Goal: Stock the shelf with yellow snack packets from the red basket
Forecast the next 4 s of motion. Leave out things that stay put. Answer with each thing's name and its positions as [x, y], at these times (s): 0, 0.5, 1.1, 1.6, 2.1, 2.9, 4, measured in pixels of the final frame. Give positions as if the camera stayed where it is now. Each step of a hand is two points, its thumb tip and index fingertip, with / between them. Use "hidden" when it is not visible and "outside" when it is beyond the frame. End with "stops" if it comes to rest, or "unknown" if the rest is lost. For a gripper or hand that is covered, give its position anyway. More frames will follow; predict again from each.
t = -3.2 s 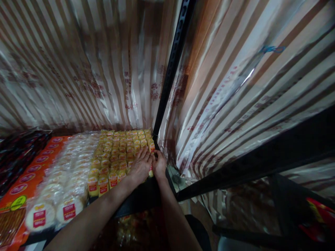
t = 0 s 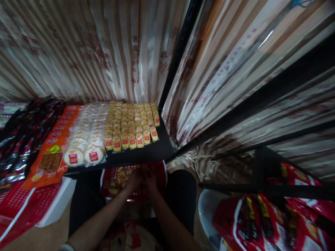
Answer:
yellow snack packet with red label: hidden [143, 170] [147, 167] [156, 149] [164, 125] [158, 123] [158, 125]
left hand: [142, 177]/[145, 172] [137, 181]/[138, 171] [144, 177]/[144, 166] [152, 159]/[152, 150] [162, 136]/[161, 131] [159, 134]/[161, 132] [162, 139]/[163, 134]
right hand: [142, 169]/[142, 169] [144, 175]/[143, 172] [148, 170]/[148, 165] [159, 153]/[159, 145] [167, 129]/[167, 123] [161, 126]/[161, 120] [162, 128]/[161, 123]

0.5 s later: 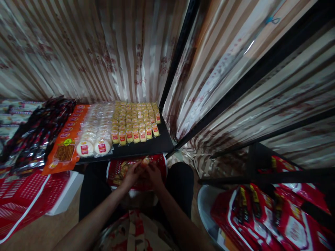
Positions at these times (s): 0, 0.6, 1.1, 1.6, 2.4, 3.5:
yellow snack packet with red label: [146, 162] [150, 157] [158, 142] [165, 122] [160, 121] [159, 123]
left hand: [141, 171]/[142, 163] [147, 165]/[147, 157] [154, 150]/[154, 143] [163, 131]/[162, 127] [161, 129]/[162, 128] [163, 133]/[163, 129]
right hand: [147, 166]/[146, 164] [151, 159]/[150, 156] [160, 144]/[161, 139] [168, 125]/[168, 120] [162, 123]/[162, 118] [162, 124]/[162, 121]

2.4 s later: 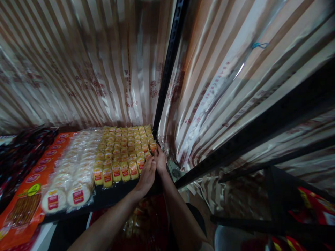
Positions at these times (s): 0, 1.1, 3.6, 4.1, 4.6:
left hand: [154, 162]/[155, 158] [157, 168]/[158, 161] unknown

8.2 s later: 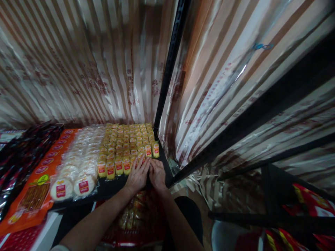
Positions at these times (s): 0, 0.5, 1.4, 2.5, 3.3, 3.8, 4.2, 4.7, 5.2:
yellow snack packet with red label: hidden hidden hidden hidden hidden [117, 218] [124, 208] [137, 206] [147, 186]
left hand: [146, 171]/[151, 161] [147, 173]/[151, 163] [148, 173]/[151, 164] [149, 215]/[154, 205] unknown
right hand: [152, 164]/[148, 158] [156, 165]/[151, 159] [156, 164]/[153, 153] [153, 177]/[151, 168] [116, 234]/[111, 234] [119, 223]/[114, 215] [131, 213]/[130, 202] [143, 193]/[143, 184] [148, 191]/[155, 176]

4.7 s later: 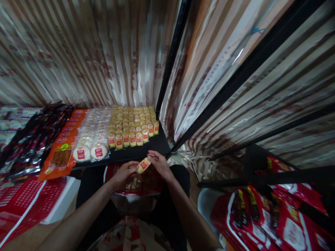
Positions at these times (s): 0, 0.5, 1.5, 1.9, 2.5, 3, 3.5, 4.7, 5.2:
yellow snack packet with red label: [143, 165] [151, 153] [150, 119] [150, 114] [158, 107] [159, 112] hidden hidden hidden
left hand: [140, 168]/[142, 165] [152, 157]/[149, 155] [150, 118]/[147, 113] [150, 113]/[147, 109] [157, 109]/[157, 105] [158, 112]/[159, 110] [161, 110]/[161, 108] stops
right hand: [148, 157]/[148, 152] [152, 155]/[157, 147] [160, 120]/[161, 119] [156, 116]/[159, 114] [156, 117]/[155, 115] stops

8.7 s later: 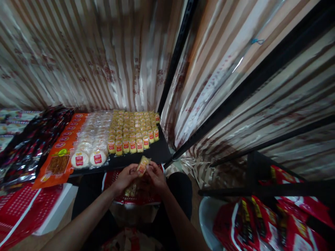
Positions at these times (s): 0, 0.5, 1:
yellow snack packet with red label: [142, 166] [148, 157] [155, 125]
left hand: [143, 172]/[143, 169] [150, 153]/[149, 149] [153, 122]/[151, 119]
right hand: [147, 166]/[145, 163] [151, 159]/[149, 153] [159, 132]/[162, 129]

